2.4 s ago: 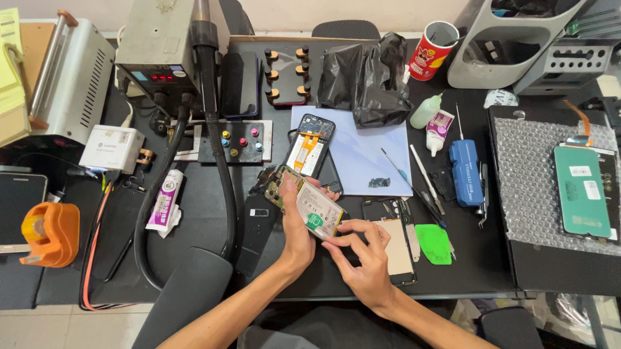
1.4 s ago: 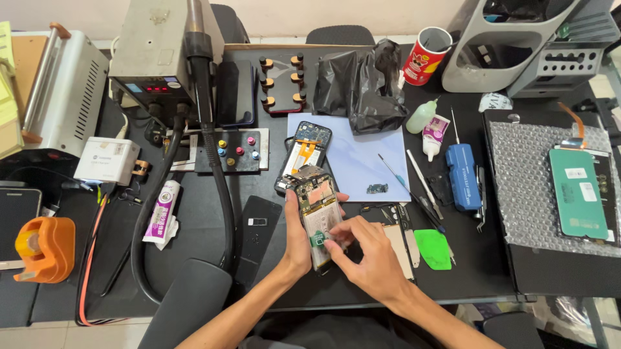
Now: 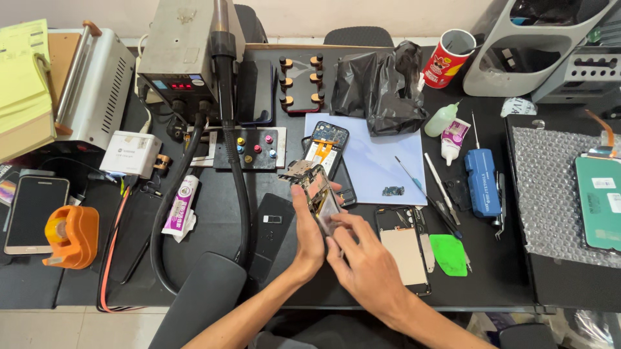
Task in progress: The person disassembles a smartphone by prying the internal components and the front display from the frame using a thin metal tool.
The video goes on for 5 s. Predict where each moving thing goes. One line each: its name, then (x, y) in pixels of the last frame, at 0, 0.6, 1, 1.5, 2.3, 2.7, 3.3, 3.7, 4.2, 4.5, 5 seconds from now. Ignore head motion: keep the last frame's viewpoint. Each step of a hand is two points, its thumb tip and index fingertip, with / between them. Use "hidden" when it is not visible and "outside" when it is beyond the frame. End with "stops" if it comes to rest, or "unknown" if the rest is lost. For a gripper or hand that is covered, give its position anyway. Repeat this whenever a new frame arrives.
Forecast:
opened smartphone with display: (319, 202) (336, 221) (350, 231) (352, 232) (349, 228) (354, 227) (350, 227) (345, 222) (342, 219) (340, 222) (324, 205)
phone battery with green tab: (328, 211) (421, 191) (433, 169) (411, 161) stops
left hand: (291, 190)/(335, 191) (295, 181)/(362, 197) (314, 186)/(380, 210) (317, 186)/(380, 210) (326, 200)/(368, 204) (331, 201)/(377, 212) (317, 211)/(366, 216) (322, 218)/(361, 211) (317, 214)/(354, 207) (315, 210)/(350, 207) (283, 185)/(339, 181)
right hand: (328, 244)/(332, 232) (448, 176)/(438, 177) (434, 170)/(438, 158) (410, 174)/(410, 167) (347, 251)/(362, 238) (345, 244)/(352, 242) (342, 245)/(349, 249) (345, 242)/(349, 248) (346, 237)/(350, 243) (348, 235)/(355, 246) (334, 255)/(344, 230)

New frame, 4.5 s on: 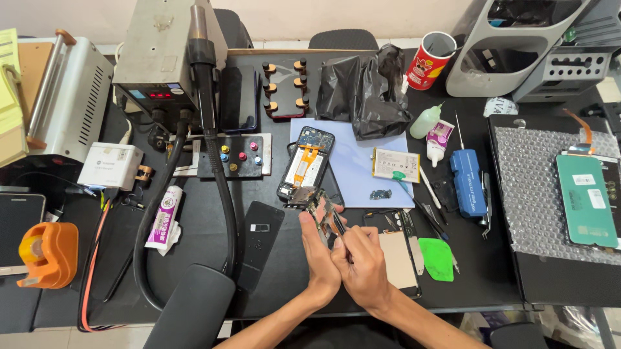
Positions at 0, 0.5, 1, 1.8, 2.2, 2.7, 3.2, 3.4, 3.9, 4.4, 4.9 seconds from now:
opened smartphone with display: (328, 228) (311, 211) (310, 210) (325, 219) (328, 220) (324, 220) (338, 222) (338, 224) (328, 220) (322, 218) (317, 219)
left hand: (303, 217)/(338, 213) (269, 193)/(326, 187) (269, 197)/(323, 185) (283, 195)/(347, 198) (291, 194)/(347, 197) (289, 196)/(346, 202) (310, 209)/(357, 211) (304, 207)/(357, 213) (290, 191)/(349, 204) (286, 201)/(338, 201) (277, 203)/(331, 197)
right hand: (336, 241)/(343, 251) (322, 262)/(332, 236) (319, 263)/(325, 257) (326, 266)/(331, 260) (330, 260)/(337, 256) (331, 262)/(335, 256) (328, 272)/(342, 263) (330, 270)/(341, 262) (333, 259)/(345, 256) (324, 268)/(336, 256) (334, 256)/(335, 245)

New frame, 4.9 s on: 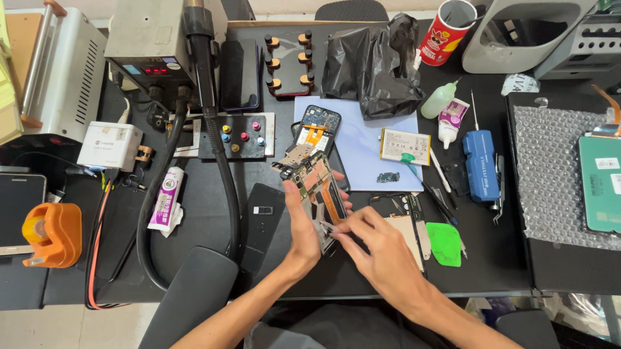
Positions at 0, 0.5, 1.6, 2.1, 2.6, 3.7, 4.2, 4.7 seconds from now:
opened smartphone with display: (321, 202) (323, 200) (324, 202) (329, 209) (336, 208) (332, 212) stops
left hand: (280, 184)/(336, 179) (283, 175)/(339, 179) (284, 180)/(339, 183) (299, 196)/(339, 192) (311, 201)/(352, 198) (300, 186)/(353, 194) (299, 183)/(352, 197) (294, 174)/(352, 187)
right hand: (339, 239)/(340, 228) (343, 236)/(344, 226) (339, 245)/(316, 225) (330, 235)/(332, 225) (334, 236)/(340, 233) (351, 224)/(357, 228) (339, 238)/(334, 222) (341, 247)/(331, 218)

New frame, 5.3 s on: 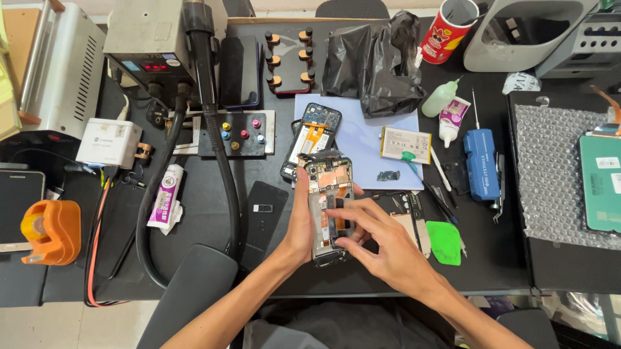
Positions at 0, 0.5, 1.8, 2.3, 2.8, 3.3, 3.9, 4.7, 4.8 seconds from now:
opened smartphone with display: (331, 209) (333, 212) (330, 209) (326, 205) (325, 206) (324, 207) (351, 235) (325, 206) (320, 205)
left hand: (293, 171)/(352, 186) (301, 173)/(357, 192) (299, 177)/(352, 190) (293, 174)/(344, 184) (292, 175)/(344, 184) (287, 170)/(347, 186) (322, 194)/(365, 197) (284, 172)/(351, 185) (279, 170)/(345, 181)
right hand: (341, 246)/(330, 215) (345, 239)/(337, 219) (351, 224)/(342, 206) (351, 239)/(335, 203) (344, 236)/(333, 202) (342, 239)/(335, 202) (355, 224)/(353, 208) (346, 253)/(349, 251) (343, 270)/(351, 266)

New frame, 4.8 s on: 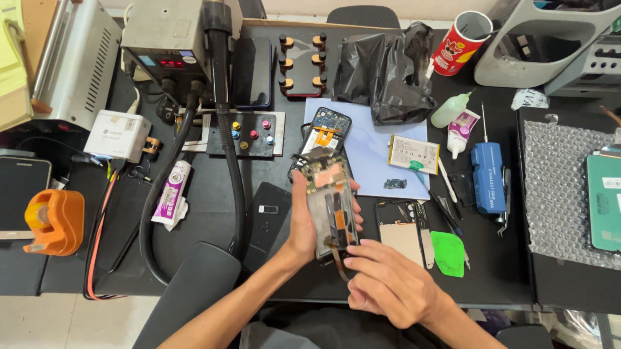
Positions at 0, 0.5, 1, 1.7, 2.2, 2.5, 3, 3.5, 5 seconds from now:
opened smartphone with display: (330, 209) (327, 203) (323, 199) (342, 192) (342, 194) (342, 193) (342, 182) (343, 183) (339, 187)
left hand: (290, 172)/(355, 187) (280, 171)/(345, 176) (275, 178)/(333, 170) (340, 182)/(342, 170) (339, 182)/(340, 168) (340, 183)/(342, 167) (358, 222)/(334, 162) (355, 228)/(333, 158) (353, 230)/(332, 157)
right hand: (350, 276)/(360, 273) (355, 250)/(369, 235) (333, 260)/(339, 233) (359, 241)/(354, 223) (360, 239)/(353, 223) (361, 240)/(354, 223) (365, 235)/(360, 219) (364, 238)/(360, 221) (359, 241)/(371, 219)

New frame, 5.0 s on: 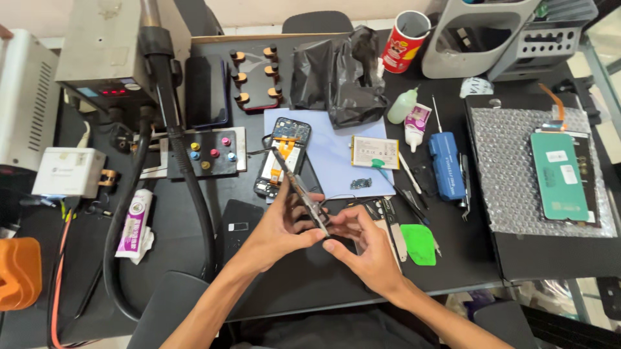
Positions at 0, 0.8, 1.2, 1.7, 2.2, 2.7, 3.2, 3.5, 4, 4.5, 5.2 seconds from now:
opened smartphone with display: (302, 194) (307, 199) (309, 198) (302, 195) (298, 196) (296, 197) (296, 198) (296, 198) (300, 202) (299, 201) (306, 209)
thin flat metal pry tool: (395, 229) (390, 212) (389, 216) (418, 202) (372, 237) (357, 250) (355, 253) (355, 256) (359, 249) (358, 245) (352, 231)
left hand: (319, 236)/(292, 165) (323, 238)/(292, 168) (327, 235)/(285, 169) (328, 230)/(274, 170) (328, 229)/(264, 170) (330, 228)/(260, 171) (331, 228)/(258, 171) (332, 228)/(259, 173) (336, 230)/(268, 177) (337, 229)/(269, 179) (343, 236)/(280, 182)
right hand: (327, 245)/(337, 222) (392, 222)/(396, 203) (384, 225)/(399, 199) (415, 199)/(422, 190) (340, 229)/(343, 216) (333, 234)/(340, 225) (333, 235)/(339, 226) (331, 237)/(338, 228) (335, 231)/(341, 224) (333, 228)/(340, 224) (327, 230)/(338, 219)

